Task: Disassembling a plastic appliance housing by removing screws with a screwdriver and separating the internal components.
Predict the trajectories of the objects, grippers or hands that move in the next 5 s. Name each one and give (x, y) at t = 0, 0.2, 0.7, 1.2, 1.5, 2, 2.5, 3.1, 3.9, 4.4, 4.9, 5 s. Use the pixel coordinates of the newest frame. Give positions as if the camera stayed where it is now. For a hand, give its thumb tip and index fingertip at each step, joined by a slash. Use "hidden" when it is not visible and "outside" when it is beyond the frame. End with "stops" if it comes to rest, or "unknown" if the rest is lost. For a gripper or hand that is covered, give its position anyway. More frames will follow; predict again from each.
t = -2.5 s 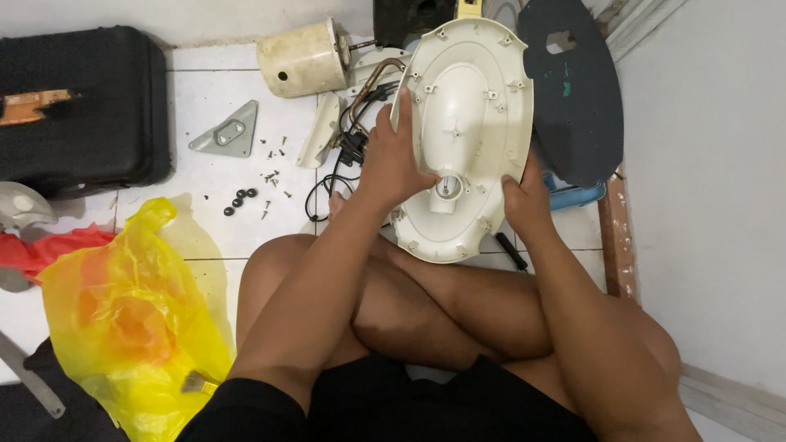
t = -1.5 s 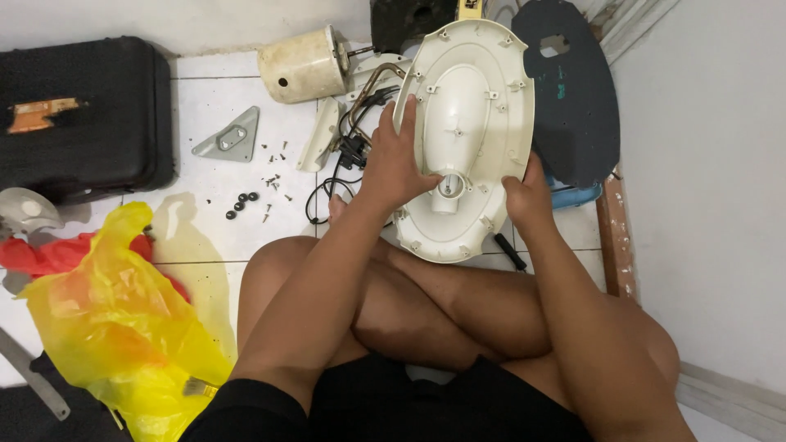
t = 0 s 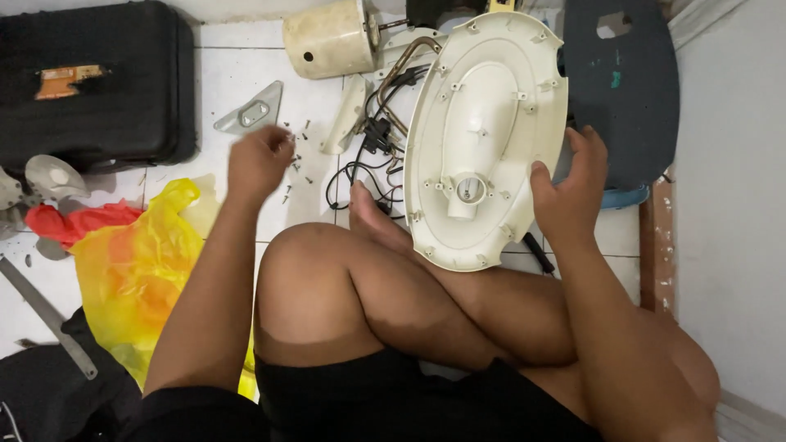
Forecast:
small metal screw: hidden hidden hidden (293, 156) (303, 140) hidden hidden hidden hidden hidden hidden hidden
left hand: (289, 146)/(287, 137) (286, 174)/(287, 164) (290, 175)/(287, 167) (289, 174)/(285, 162) (301, 149)/(298, 139) (455, 91)/(455, 86) (457, 75)/(452, 79) (454, 70)/(451, 76) (457, 92)/(456, 77) stops
right hand: (536, 161)/(568, 129) (537, 165)/(565, 132) (538, 166)/(561, 135) (537, 165)/(560, 135) (538, 164)/(561, 134) (521, 176)/(545, 140) (518, 179)/(542, 140) stops

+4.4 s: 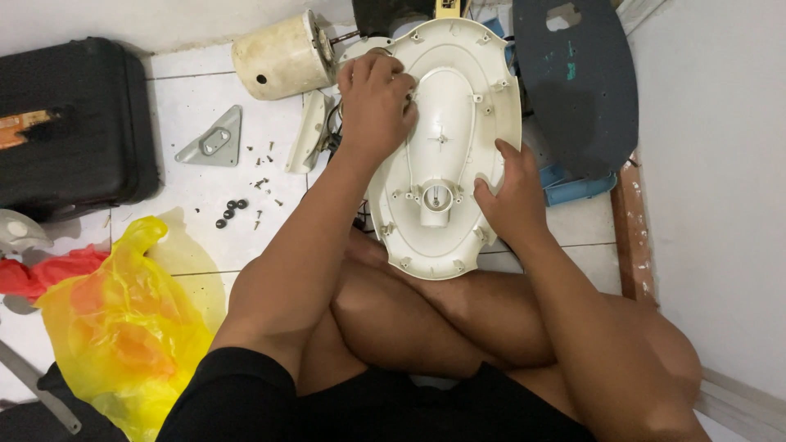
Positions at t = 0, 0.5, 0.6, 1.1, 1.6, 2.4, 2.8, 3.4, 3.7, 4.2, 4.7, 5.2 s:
cream oval plastic housing: (446, 146) (445, 148) (444, 148) (444, 148) (444, 148) (438, 157) (440, 156) (441, 162) (448, 162) (451, 161) (459, 155) (455, 153)
black-handled screwdriver: (503, 250) (503, 250) (503, 250) (503, 250) (503, 250) (503, 250) (502, 250) (531, 227) (449, 210) (408, 148) (433, 191) (369, 125)
left hand: (410, 98)/(409, 88) (408, 98)/(407, 90) (409, 100)/(409, 93) (411, 101)/(405, 88) (411, 95)/(409, 91) (387, 126)/(360, 77) (392, 123)/(370, 110) (393, 121)/(379, 118) (404, 129)/(396, 122) (396, 126)/(394, 108) (389, 133)/(400, 103) (389, 140)/(400, 103)
right hand: (482, 185)/(500, 143) (481, 186)/(499, 145) (481, 186)/(498, 145) (480, 186)/(498, 145) (481, 186)/(499, 145) (556, 209)/(565, 208) (513, 261)/(529, 261) (546, 226)/(564, 219) (528, 200)/(565, 150) (503, 140)/(528, 117) (508, 184)/(517, 137) (488, 117)/(530, 88)

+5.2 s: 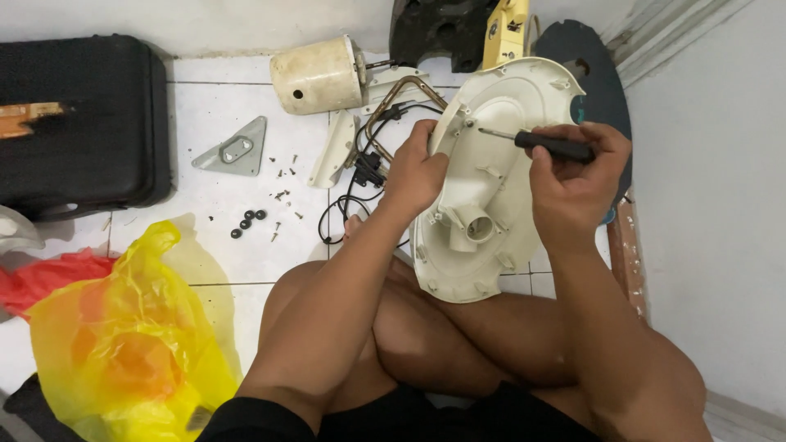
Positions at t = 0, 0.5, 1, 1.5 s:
black-handled screwdriver: (538, 142) (518, 144) (492, 162) (505, 152)
right hand: (540, 149)/(588, 128) (521, 145)/(551, 135) (491, 157)/(507, 159) (510, 155)/(528, 153)

